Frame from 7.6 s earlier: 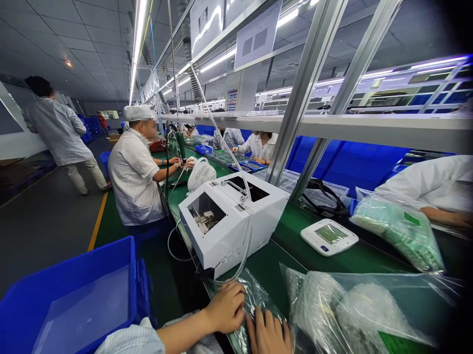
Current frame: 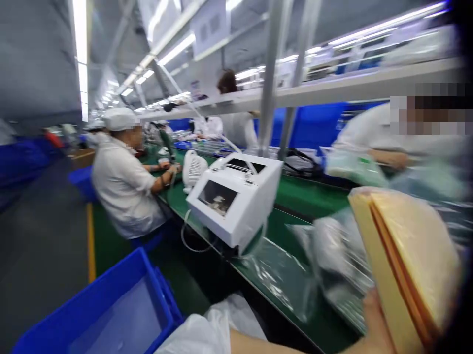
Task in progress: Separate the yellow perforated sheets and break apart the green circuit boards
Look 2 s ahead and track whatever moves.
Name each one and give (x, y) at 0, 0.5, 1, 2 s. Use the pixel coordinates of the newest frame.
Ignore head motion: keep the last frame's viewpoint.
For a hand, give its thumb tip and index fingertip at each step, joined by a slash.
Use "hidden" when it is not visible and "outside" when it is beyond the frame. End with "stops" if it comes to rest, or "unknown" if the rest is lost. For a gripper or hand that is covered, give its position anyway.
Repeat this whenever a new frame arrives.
yellow perforated sheets in clear plastic bag: hidden hidden (324, 318) (310, 306)

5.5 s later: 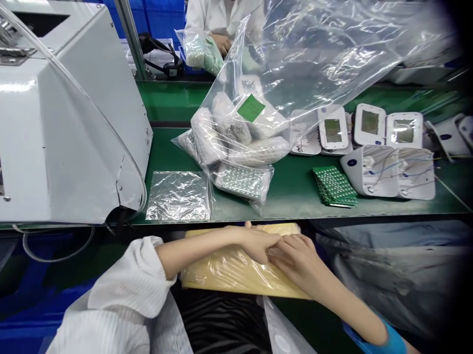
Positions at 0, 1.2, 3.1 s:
left hand: (265, 260)/(284, 256) (266, 247)/(254, 248) (268, 248)/(254, 251)
right hand: (270, 255)/(269, 253) (267, 255)/(269, 260) (271, 268)/(274, 265)

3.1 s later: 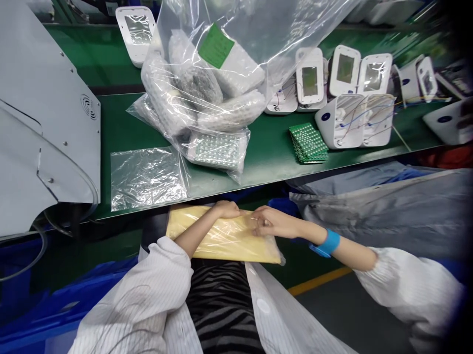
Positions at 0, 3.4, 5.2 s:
yellow perforated sheets in clear plastic bag: (224, 236) (221, 243) (238, 284)
right hand: (252, 232)/(254, 229) (281, 258)/(271, 254) unknown

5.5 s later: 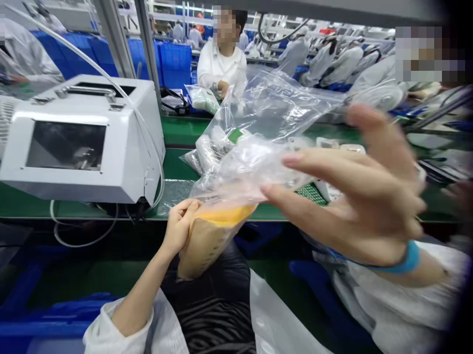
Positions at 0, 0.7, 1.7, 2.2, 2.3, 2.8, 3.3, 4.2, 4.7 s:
yellow perforated sheets in clear plastic bag: (213, 236) (191, 223) (194, 190) (260, 154) (260, 168) (241, 192) (254, 167) (290, 209) (297, 209)
left hand: (200, 203)/(203, 205) (175, 152)/(185, 158) (189, 175)/(184, 179) (233, 171)/(226, 178) (230, 185)/(222, 192) (214, 212)/(209, 199) (245, 133)/(229, 121) (251, 192)/(250, 160) (267, 218)/(264, 179)

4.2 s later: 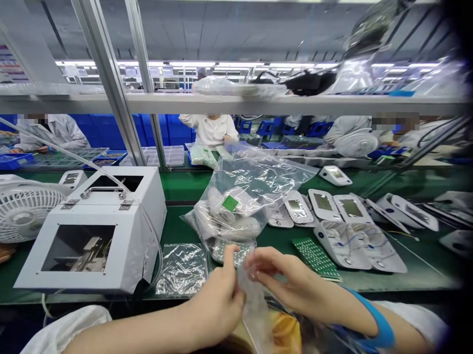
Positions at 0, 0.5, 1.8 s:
yellow perforated sheets in clear plastic bag: (275, 332) (286, 324) (271, 316)
left hand: (241, 295)/(238, 250) (259, 329)/(254, 270) (193, 250)/(199, 225)
right hand: (257, 273)/(246, 266) (264, 276)/(260, 264) (322, 282)/(346, 310)

